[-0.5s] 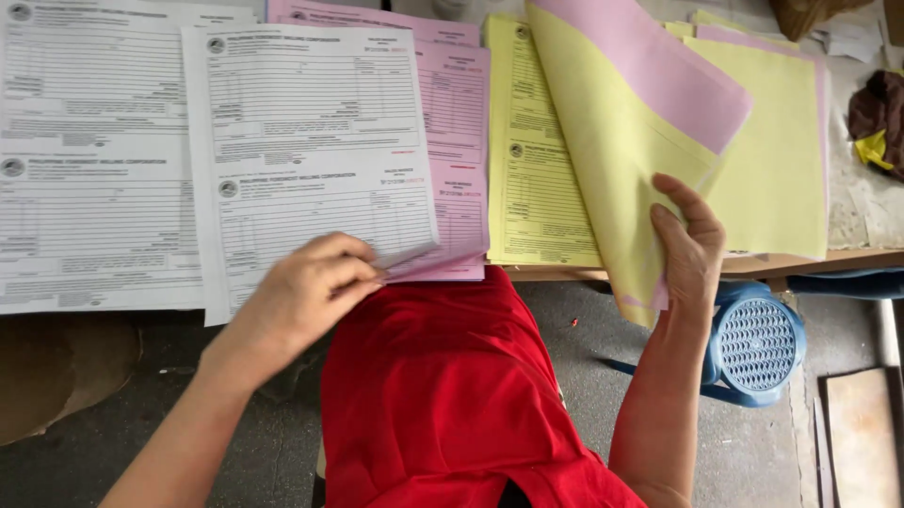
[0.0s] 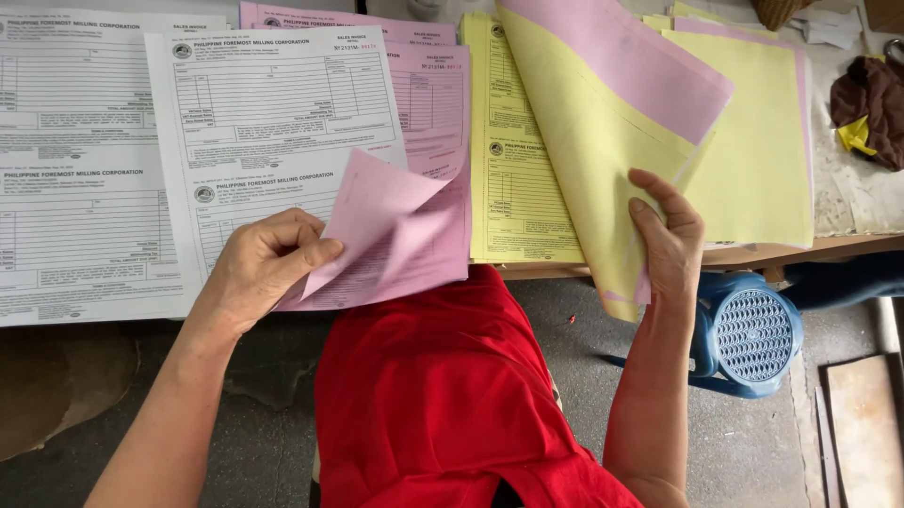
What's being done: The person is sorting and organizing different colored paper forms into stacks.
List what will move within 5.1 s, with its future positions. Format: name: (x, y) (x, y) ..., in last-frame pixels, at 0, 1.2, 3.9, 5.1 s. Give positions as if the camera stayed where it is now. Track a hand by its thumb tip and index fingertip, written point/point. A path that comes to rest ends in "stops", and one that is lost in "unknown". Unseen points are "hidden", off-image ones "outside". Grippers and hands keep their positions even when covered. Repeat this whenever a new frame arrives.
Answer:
bunch of collated yellow, pink and white forms: (619, 134) (549, 125) (567, 107) (571, 111)
white invoice form: (275, 148) (498, 151) hidden hidden
pink invoice form: (388, 212) (485, 172) hidden hidden
white invoice form: (82, 169) (82, 169) (205, 138) (376, 85)
left hand: (337, 249)/(316, 272) (569, 216)/(555, 213) (194, 236)/(230, 219) (324, 230)/(312, 224)
right hand: (634, 202)/(636, 177) (650, 185)/(612, 162) (601, 197)/(599, 183) (606, 201)/(603, 183)

